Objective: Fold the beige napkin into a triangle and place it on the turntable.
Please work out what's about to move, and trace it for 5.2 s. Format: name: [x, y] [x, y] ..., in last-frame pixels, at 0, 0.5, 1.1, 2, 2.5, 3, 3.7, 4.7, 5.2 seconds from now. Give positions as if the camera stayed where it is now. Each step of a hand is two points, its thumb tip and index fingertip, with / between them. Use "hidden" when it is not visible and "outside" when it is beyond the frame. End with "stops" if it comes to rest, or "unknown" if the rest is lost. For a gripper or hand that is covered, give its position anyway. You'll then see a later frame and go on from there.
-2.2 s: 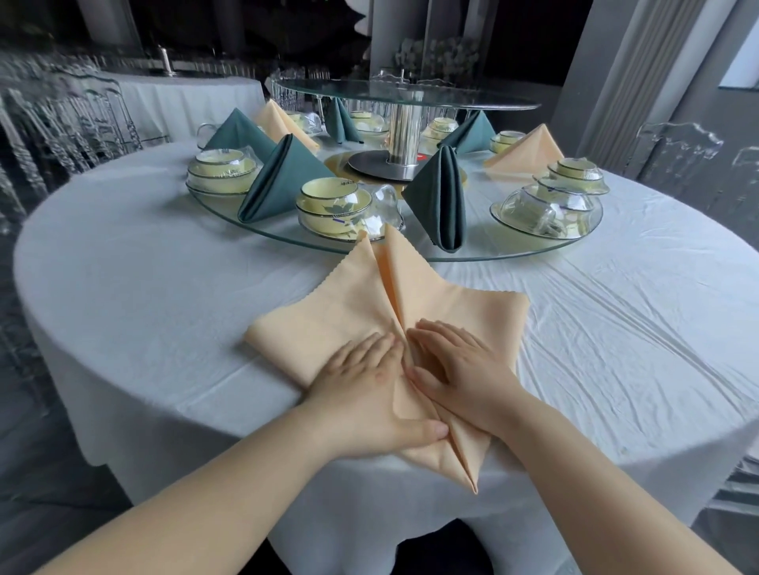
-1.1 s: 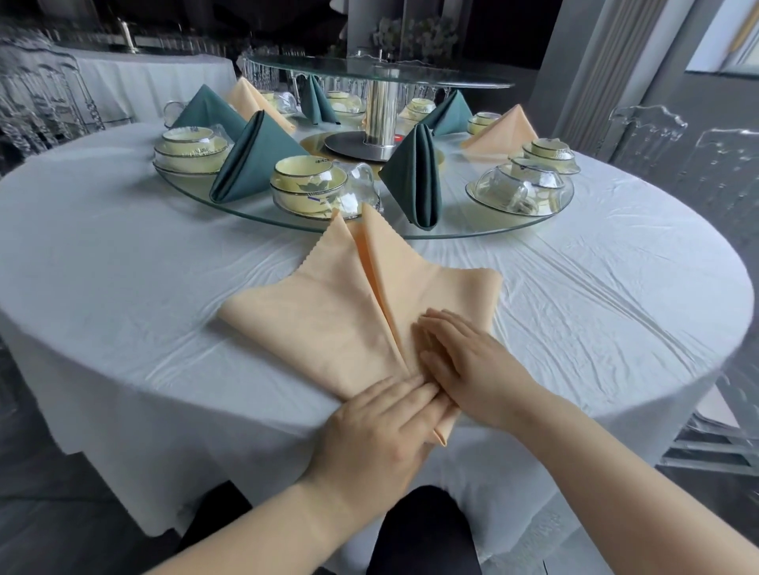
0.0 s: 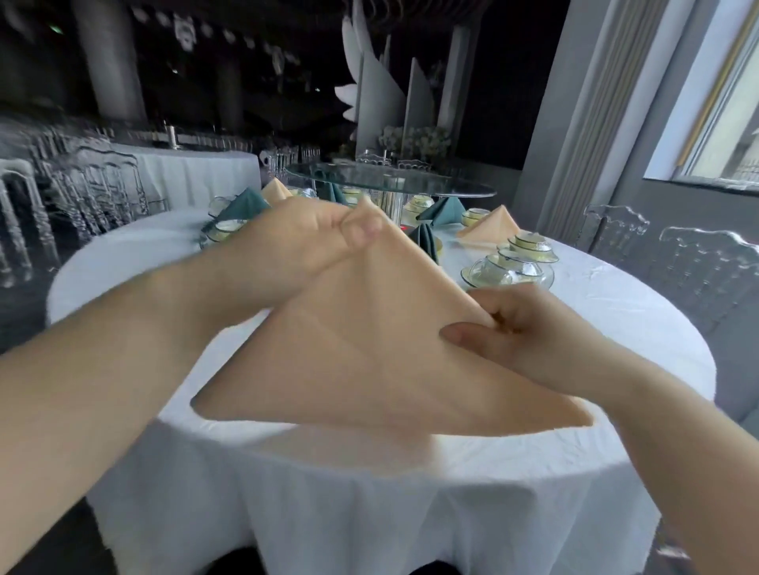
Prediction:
beige cloth napkin: [379, 344] [383, 418] [390, 409] [386, 381] [385, 372] [386, 407] [399, 411] [373, 413] [390, 421]
left hand: [402, 199]/[374, 263] [397, 268]/[401, 292] [400, 308]/[401, 324] [303, 361]/[312, 343] [272, 362]/[276, 355] [297, 346]/[314, 348] [404, 390]/[393, 354] [299, 363]/[280, 337] [335, 383]/[348, 366]
right hand: [431, 326]/[470, 342] [424, 349]/[432, 358] [434, 353]/[440, 352] [464, 351]/[453, 342] [484, 374]/[486, 365] [499, 380]/[483, 382] [421, 388]/[424, 357] [380, 396]/[366, 356] [429, 386]/[420, 374]

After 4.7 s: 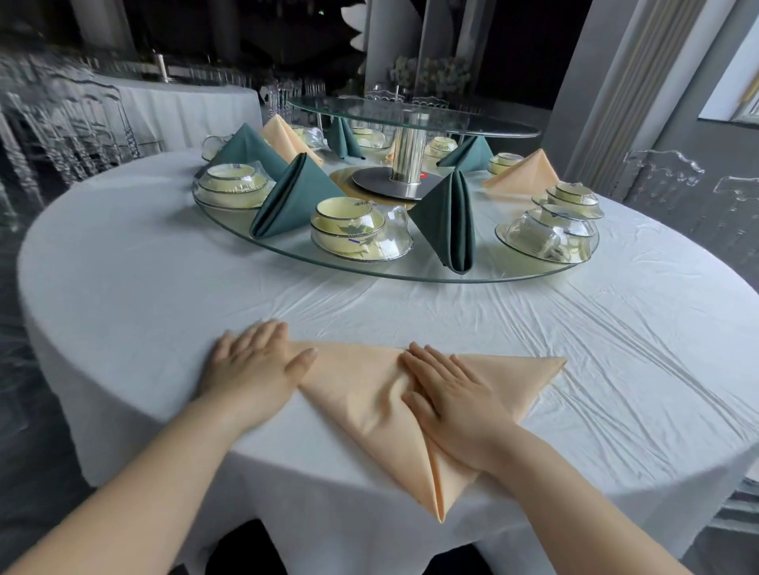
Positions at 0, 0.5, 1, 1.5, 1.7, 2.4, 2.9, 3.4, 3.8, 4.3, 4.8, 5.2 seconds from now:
beige cloth napkin: [401, 405] [419, 412] [419, 232] [385, 361] [375, 354] [325, 374] [306, 378] [321, 380] [306, 384] [309, 382] [295, 364] [365, 324]
left hand: [311, 342]/[288, 309] [355, 368]/[370, 345] [332, 199]/[350, 199] [362, 412]/[369, 375] [420, 434]/[418, 407] [299, 388]/[283, 431] [269, 377]/[225, 325] [293, 388]/[309, 315] [300, 354]/[299, 315] [247, 338]/[238, 298] [243, 420]/[277, 388] [337, 300]/[341, 302]
right hand: [416, 396]/[392, 335] [466, 373]/[454, 356] [500, 223]/[494, 223] [454, 413]/[442, 424] [439, 414]/[446, 432] [356, 347]/[398, 374] [360, 355]/[367, 362] [371, 346]/[368, 314] [323, 391]/[315, 324] [371, 414]/[390, 324] [318, 393]/[325, 402] [373, 300]/[380, 294]

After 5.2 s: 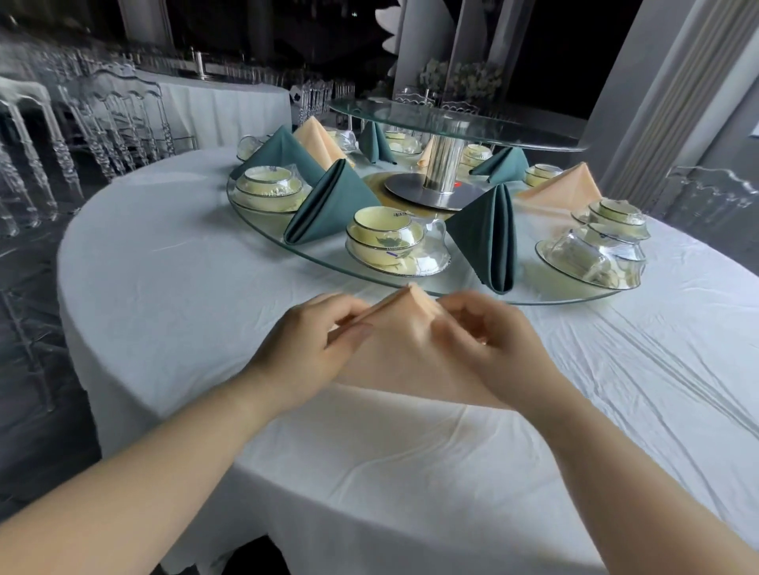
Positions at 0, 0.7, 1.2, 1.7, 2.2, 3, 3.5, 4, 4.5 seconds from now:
beige cloth napkin: [409, 353] [515, 331] [519, 332] [514, 335] [518, 332] [516, 335] [521, 340] [575, 261] [485, 241]
left hand: [381, 326]/[383, 326] [448, 298]/[456, 276] [443, 289]/[438, 272] [398, 277]/[396, 275] [428, 298]/[428, 265] [449, 308]/[463, 285] [443, 307]/[450, 269] [441, 300]/[450, 263] [435, 316]/[435, 306]
right hand: [418, 328]/[428, 323] [540, 324]/[542, 309] [554, 328]/[548, 317] [552, 326]/[552, 316] [564, 320]/[553, 314] [551, 321]/[546, 313] [527, 312]/[548, 309] [586, 215]/[615, 236] [505, 201]/[507, 208]

